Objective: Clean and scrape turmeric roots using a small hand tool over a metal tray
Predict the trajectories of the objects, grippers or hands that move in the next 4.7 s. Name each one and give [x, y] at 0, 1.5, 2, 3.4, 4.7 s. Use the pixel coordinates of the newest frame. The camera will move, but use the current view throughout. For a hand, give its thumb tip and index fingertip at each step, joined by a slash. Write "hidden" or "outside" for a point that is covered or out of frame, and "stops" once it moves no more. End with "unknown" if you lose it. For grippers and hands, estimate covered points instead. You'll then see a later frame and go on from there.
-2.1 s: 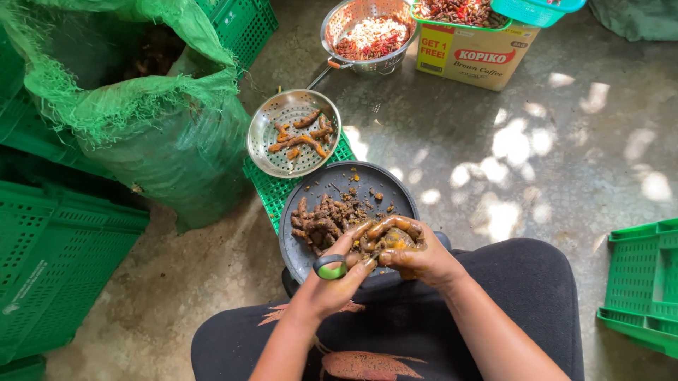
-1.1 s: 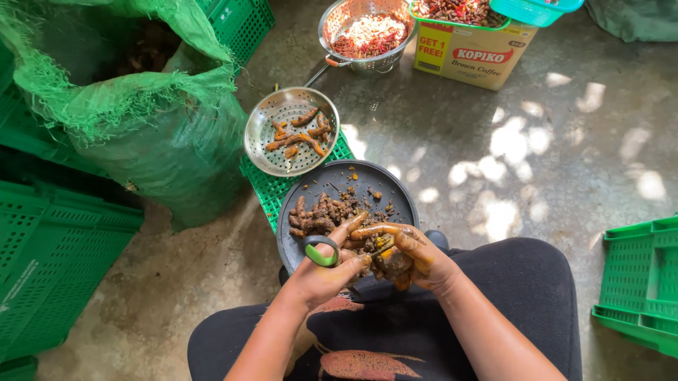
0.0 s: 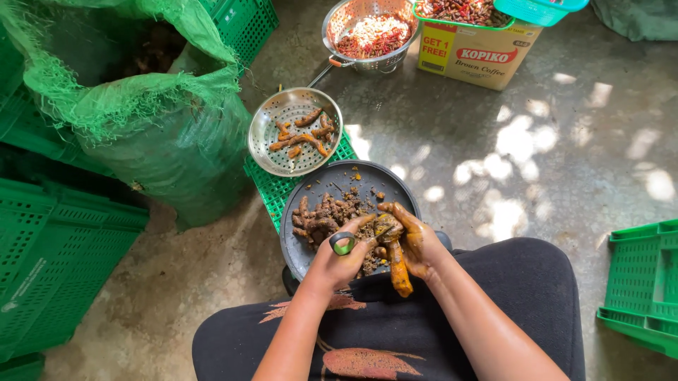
large knobby turmeric root: [394, 250] [397, 247] [398, 231] stops
left hand: [367, 241]/[373, 217] [370, 250]/[372, 218] [382, 229]/[383, 214] [355, 245]/[348, 214] [363, 253]/[364, 224]
right hand: [394, 206]/[377, 210] [372, 249]/[375, 211] [381, 226]/[394, 202] [378, 241]/[388, 201] [379, 248]/[396, 210]

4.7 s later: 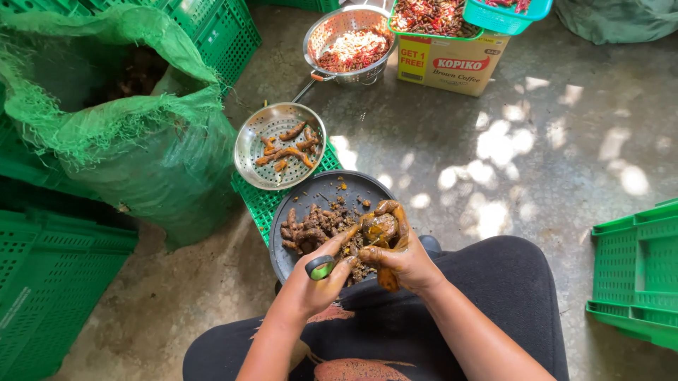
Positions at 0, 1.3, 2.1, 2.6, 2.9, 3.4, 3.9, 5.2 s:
large knobby turmeric root: [382, 238] [385, 245] [375, 259] [369, 272] [373, 273] [373, 268] [389, 283] [384, 284]
scissor blade with green and black loop handle: [335, 257] [354, 272] [343, 272] [338, 270] [349, 269] [330, 265] [363, 273] [352, 276]
left hand: [348, 261]/[349, 232] [361, 264]/[365, 237] [356, 268]/[350, 243] [351, 271]/[350, 243] [355, 271]/[354, 249] [341, 258]/[339, 235] [367, 275]/[369, 255] [366, 274]/[360, 279]
right hand: [362, 254]/[377, 216] [369, 246]/[378, 217] [377, 223]/[363, 219] [361, 257]/[353, 242] [365, 253]/[358, 245] [372, 228]/[358, 235] [375, 235]/[369, 250] [363, 247]/[362, 273]

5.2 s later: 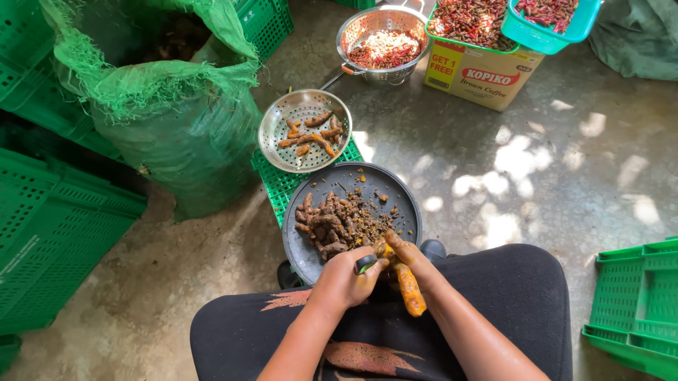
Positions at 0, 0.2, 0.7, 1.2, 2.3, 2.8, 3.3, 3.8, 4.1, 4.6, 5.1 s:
large knobby turmeric root: [400, 273] [389, 272] [393, 255] [381, 260] [385, 259] [393, 261] [395, 270] [396, 265] [394, 259] [393, 251] [394, 252]
scissor blade with green and black loop handle: [371, 260] [357, 244] [364, 252] [355, 248] [362, 241] [365, 250] [371, 248] [362, 245] [361, 241] [359, 250] [358, 252]
left hand: [385, 260]/[377, 265] [370, 239]/[375, 242] [384, 251]/[378, 231] [382, 249]/[378, 233] [369, 243]/[374, 235] [377, 248]/[375, 233] [374, 251]/[368, 253] [377, 245]/[379, 225] [370, 240]/[375, 217] [376, 252]/[375, 233] [381, 257]/[380, 239]
right hand: [385, 234]/[379, 260] [388, 227]/[378, 241] [404, 208]/[381, 218] [391, 224]/[374, 219] [397, 220]/[380, 223] [390, 228]/[377, 216] [386, 232]/[379, 232] [395, 223]/[381, 233] [395, 221]/[382, 230] [378, 241]/[377, 222] [374, 246]/[375, 233]

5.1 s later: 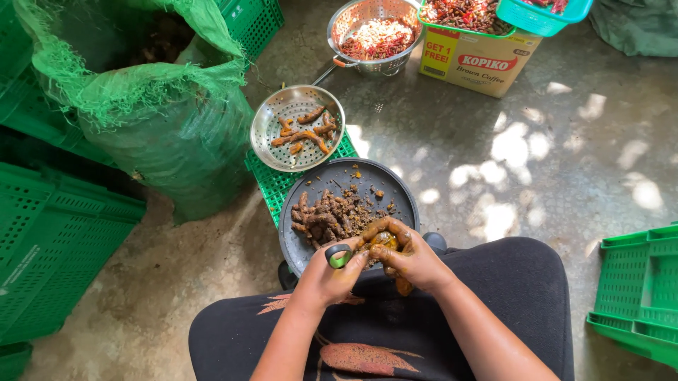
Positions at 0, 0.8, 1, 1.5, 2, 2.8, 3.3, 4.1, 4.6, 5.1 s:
large knobby turmeric root: [388, 251] [388, 235] [393, 236] [391, 234] [392, 239] [394, 246] [391, 257] [397, 267] [394, 254] [380, 256]
scissor blade with green and black loop handle: [352, 252] [351, 247] [352, 246] [343, 248] [344, 253] [354, 244] [360, 246] [361, 239] [358, 251] [354, 244]
left hand: [375, 256]/[375, 238] [370, 247]/[372, 229] [366, 244]/[369, 234] [368, 252]/[372, 229] [380, 241]/[378, 230] [369, 238]/[365, 213] [383, 243]/[377, 227] [363, 248]/[360, 252] [370, 256]/[369, 230] [372, 247]/[371, 232]
right hand: [367, 246]/[368, 232] [370, 243]/[371, 218] [369, 243]/[374, 225] [372, 247]/[378, 206] [369, 247]/[376, 213] [406, 207]/[388, 198] [388, 219]/[375, 213] [380, 230]/[374, 237] [391, 212]/[375, 217] [384, 225]/[368, 229]

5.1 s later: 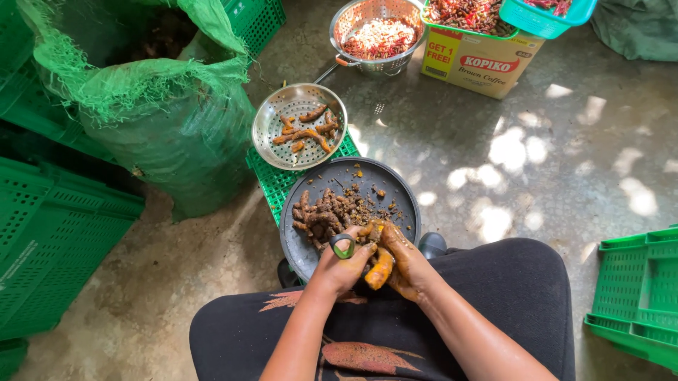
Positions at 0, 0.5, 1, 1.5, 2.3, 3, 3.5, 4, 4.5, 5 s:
large knobby turmeric root: [380, 256] [392, 264] [395, 247] [380, 249] [386, 258] [385, 263] [389, 258] [395, 260] stops
scissor blade with green and black loop handle: [354, 244] [365, 241] [369, 253] [334, 232] [354, 238] [352, 247] [360, 235] [354, 243] [349, 244] [348, 242]
left hand: [371, 247]/[371, 233] [363, 243]/[369, 244] [372, 253]/[371, 223] [343, 229]/[347, 216] [352, 253]/[350, 239] [368, 258]/[365, 235] [366, 243]/[368, 232] [370, 252]/[371, 233] [376, 246]/[376, 228] [372, 242]/[374, 223]
right hand: [384, 225]/[368, 229] [381, 229]/[374, 244] [395, 219]/[373, 228] [385, 224]/[374, 229] [386, 219]/[375, 221] [368, 252]/[365, 226] [370, 235]/[378, 218] [370, 249]/[374, 220] [365, 244]/[371, 217] [370, 237]/[376, 218]

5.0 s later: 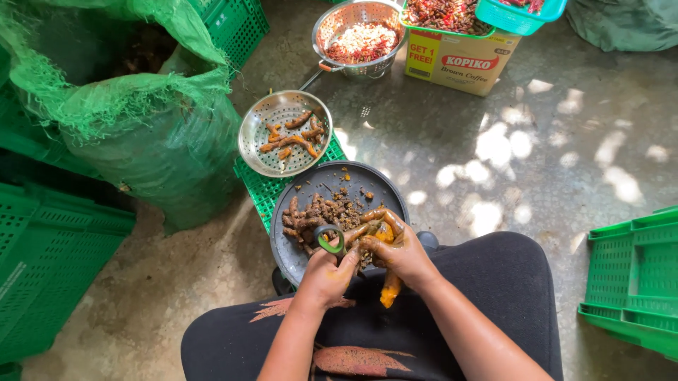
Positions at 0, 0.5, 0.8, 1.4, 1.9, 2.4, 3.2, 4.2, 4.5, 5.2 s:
large knobby turmeric root: [387, 258] [388, 251] [386, 255] [389, 257] [386, 263] [388, 257] [385, 247] [386, 244] [387, 246] [392, 259]
scissor blade with green and black loop handle: [339, 244] [338, 247] [337, 244] [344, 244] [344, 242] [355, 240] [341, 246] [342, 247] [350, 251] [332, 235]
left hand: [363, 243]/[364, 224] [361, 250]/[361, 218] [359, 252]/[358, 228] [364, 248]/[356, 228] [364, 249]/[357, 225] [359, 247]/[355, 223] [357, 246]/[355, 233] [360, 257]/[350, 234] [358, 257]/[342, 217] [342, 241]/[337, 221]
right hand: [361, 238]/[366, 219] [361, 243]/[367, 215] [359, 247]/[365, 221] [363, 241]/[370, 218] [361, 239]/[362, 222] [361, 233]/[370, 222] [366, 246]/[372, 221] [362, 244]/[370, 226] [361, 242]/[373, 231] [408, 210]/[381, 229]

